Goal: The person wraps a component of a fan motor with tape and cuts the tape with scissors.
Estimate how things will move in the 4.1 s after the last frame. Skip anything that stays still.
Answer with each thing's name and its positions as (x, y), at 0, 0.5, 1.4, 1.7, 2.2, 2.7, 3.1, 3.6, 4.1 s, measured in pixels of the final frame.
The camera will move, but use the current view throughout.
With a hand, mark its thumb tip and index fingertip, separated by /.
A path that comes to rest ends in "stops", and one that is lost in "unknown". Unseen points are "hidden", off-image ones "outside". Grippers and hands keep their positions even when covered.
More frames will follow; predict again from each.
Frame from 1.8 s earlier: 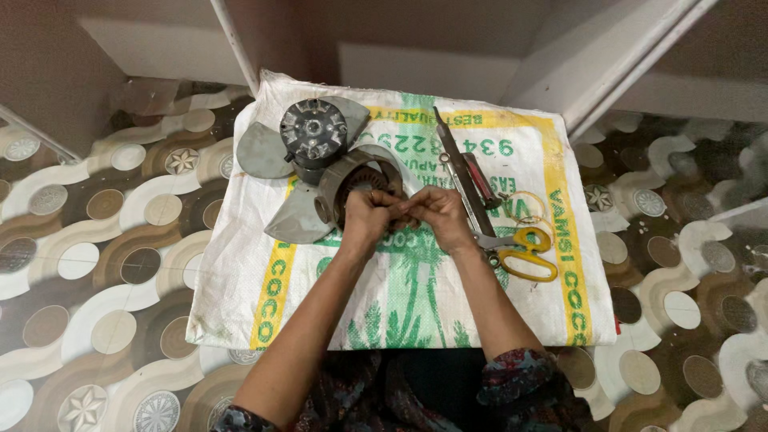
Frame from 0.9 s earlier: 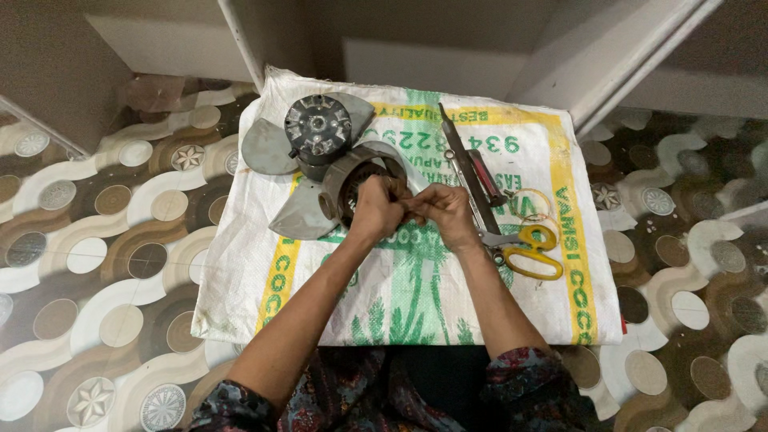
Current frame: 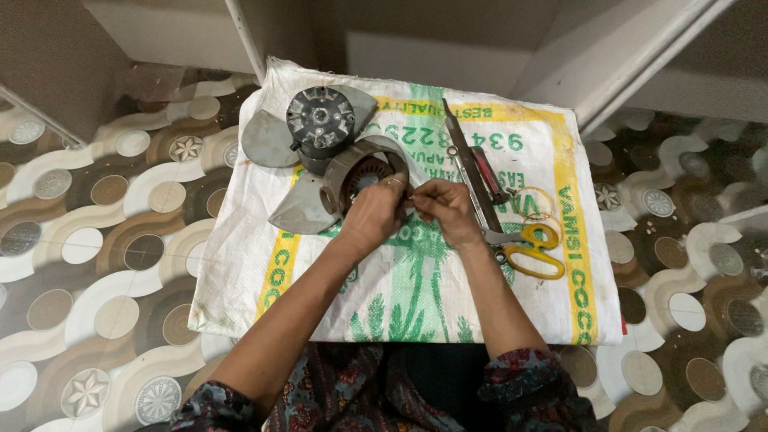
yellow-handled scissors: (516, 245) (516, 245) (516, 245) (516, 245) (516, 245) (516, 245) (516, 245) (505, 240) (511, 224)
small white strip of insulating tape: (408, 198) (416, 197) (415, 200) (416, 199) (414, 197) (414, 196) (406, 226) hidden hidden
left hand: (401, 206)/(400, 188) (414, 203)/(408, 178) (409, 192)/(406, 193) (413, 194)/(408, 196) (411, 193)/(406, 193) (417, 194)/(410, 193) (410, 259)/(403, 228) (413, 259)/(409, 230) (412, 248)/(404, 228)
right hand: (415, 199)/(414, 197) (420, 193)/(421, 193) (422, 205)/(422, 200) (421, 204)/(420, 200) (419, 203)/(417, 199) (418, 203)/(421, 203) (411, 223)/(414, 224) (430, 209)/(434, 198) (450, 219)/(432, 212)

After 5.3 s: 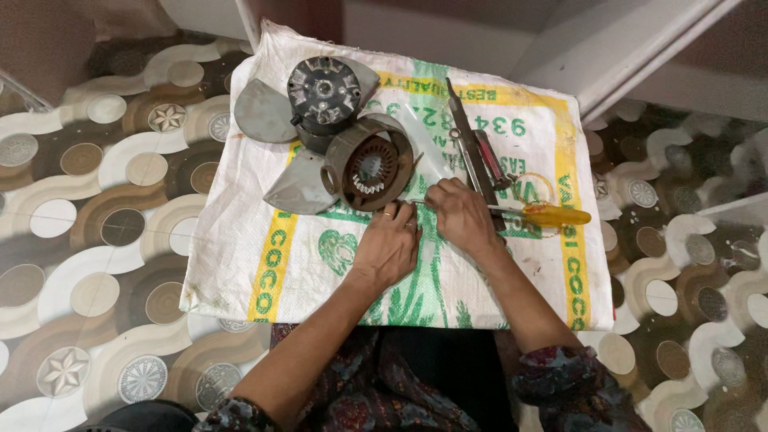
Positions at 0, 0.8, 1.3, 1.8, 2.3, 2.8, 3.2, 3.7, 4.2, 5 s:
yellow-handled scissors: (516, 212) (512, 219) (511, 216) (510, 224) (510, 226) (510, 225) (511, 226) (512, 225) (507, 228) (512, 236)
left hand: (418, 233)/(407, 224) (413, 239)/(406, 222) (414, 238)/(408, 226) (415, 232)/(407, 214) (416, 229)/(411, 203) (418, 233)/(410, 201) (418, 232)/(410, 201) (416, 234)/(409, 204) (416, 235)/(408, 197) (403, 228)/(403, 207)
right hand: (445, 199)/(433, 198) (436, 215)/(430, 204) (433, 208)/(429, 198) (439, 206)/(432, 205) (439, 212)/(433, 208) (440, 210)/(432, 208) (437, 210)/(431, 209) (439, 210)/(433, 209) (436, 222)/(432, 219) (416, 195)/(419, 176)

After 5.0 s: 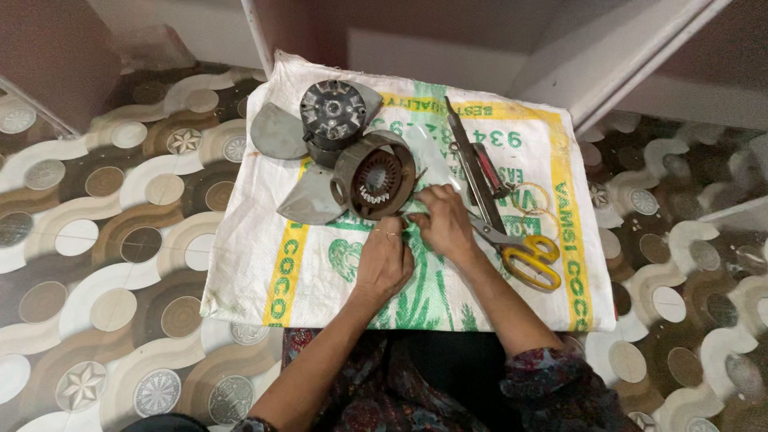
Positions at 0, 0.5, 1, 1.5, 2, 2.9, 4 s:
left hand: (401, 242)/(401, 223) (403, 221)/(402, 210) (405, 210)/(406, 209) (416, 210)/(415, 217) (416, 211)/(414, 214) (406, 217)/(402, 219) (412, 205)/(415, 209)
right hand: (413, 210)/(415, 192) (416, 215)/(415, 212) stops

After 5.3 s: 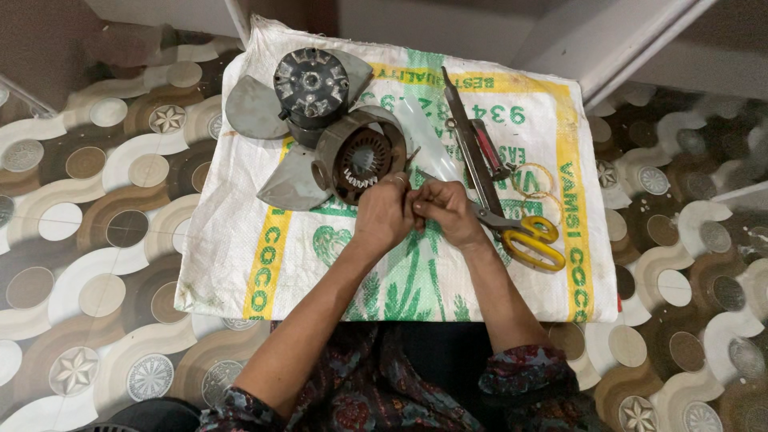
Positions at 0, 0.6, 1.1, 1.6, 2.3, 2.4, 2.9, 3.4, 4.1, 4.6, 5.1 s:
yellow-handled scissors: (511, 230) (511, 230) (511, 230) (511, 230) (516, 215) (518, 215) (521, 210) (520, 207) (515, 220) stops
left hand: (413, 192)/(404, 193) (412, 190)/(405, 188) (416, 188)/(409, 182) (408, 246)/(403, 207) (406, 238)/(406, 211) (408, 237)/(409, 208) (418, 232)/(413, 212) (420, 231)/(411, 220) (415, 239)/(411, 227) (419, 237)/(414, 222) (421, 232)/(410, 200)
right hand: (414, 205)/(410, 204) (417, 202)/(417, 202) (419, 204)/(418, 206) (416, 209)/(424, 212) (449, 198)/(431, 188) (447, 198)/(435, 197) (437, 197)/(436, 200) (434, 199)/(437, 197) (438, 213)/(431, 208) (442, 201)/(434, 205) (443, 198)/(436, 200)

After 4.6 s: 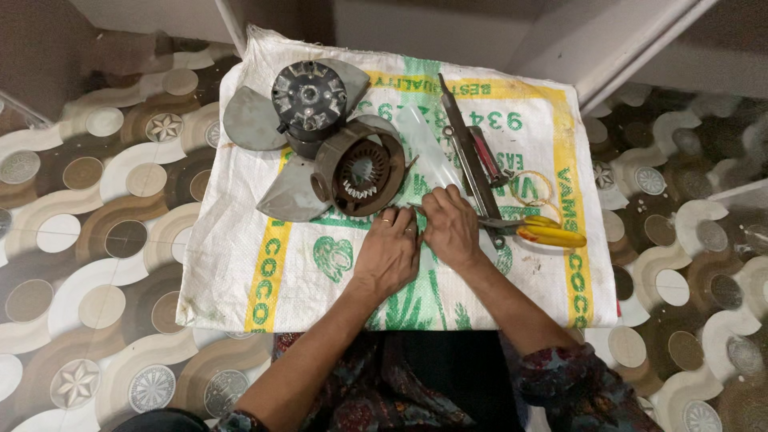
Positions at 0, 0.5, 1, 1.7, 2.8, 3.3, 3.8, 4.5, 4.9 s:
small white strip of insulating tape: hidden hidden hidden hidden hidden hidden (390, 200) (403, 187) (406, 191)
left hand: (417, 240)/(411, 224) (418, 235)/(407, 203) (418, 235)/(405, 219) (420, 241)/(410, 224) (421, 233)/(407, 197) (404, 234)/(406, 210) (396, 232)/(384, 187) (398, 194)/(395, 186) (400, 195)/(401, 193)
right hand: (439, 204)/(431, 207) (440, 200)/(433, 202) (437, 198)/(429, 205) (433, 205)/(427, 202) (437, 212)/(431, 212) (434, 199)/(438, 201) (405, 221)/(400, 201) (412, 187)/(406, 182) (413, 196)/(406, 188)

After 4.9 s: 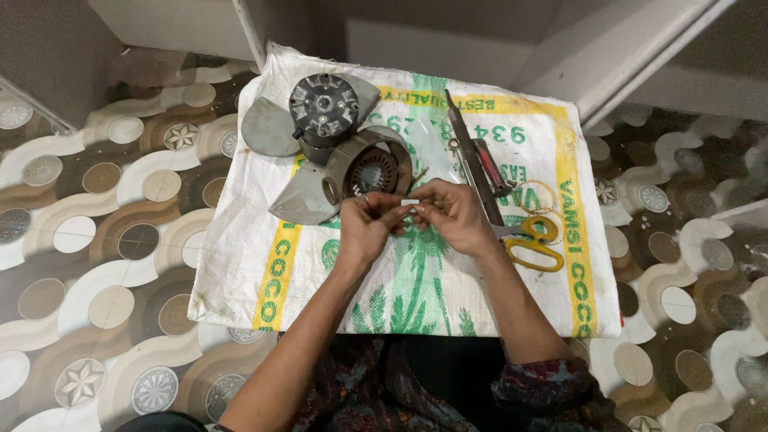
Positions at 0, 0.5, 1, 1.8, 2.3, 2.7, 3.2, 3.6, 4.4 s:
small white strip of insulating tape: (409, 202) (411, 201) (413, 207) (419, 198) (412, 199) (416, 173) (396, 201) stops
left hand: (403, 206)/(404, 204) (401, 203)/(404, 195) (402, 204)/(406, 200) (414, 200)/(418, 194) (408, 197)/(410, 200) (413, 168)/(411, 174) (417, 123)/(404, 122) (416, 128)/(417, 126) (422, 139)/(418, 132)
right hand: (416, 207)/(409, 199) (419, 214)/(412, 195) (419, 215)/(417, 206) (426, 207)/(426, 202) (416, 210)/(416, 206) (417, 181)/(414, 179) (400, 204)/(403, 199) stops

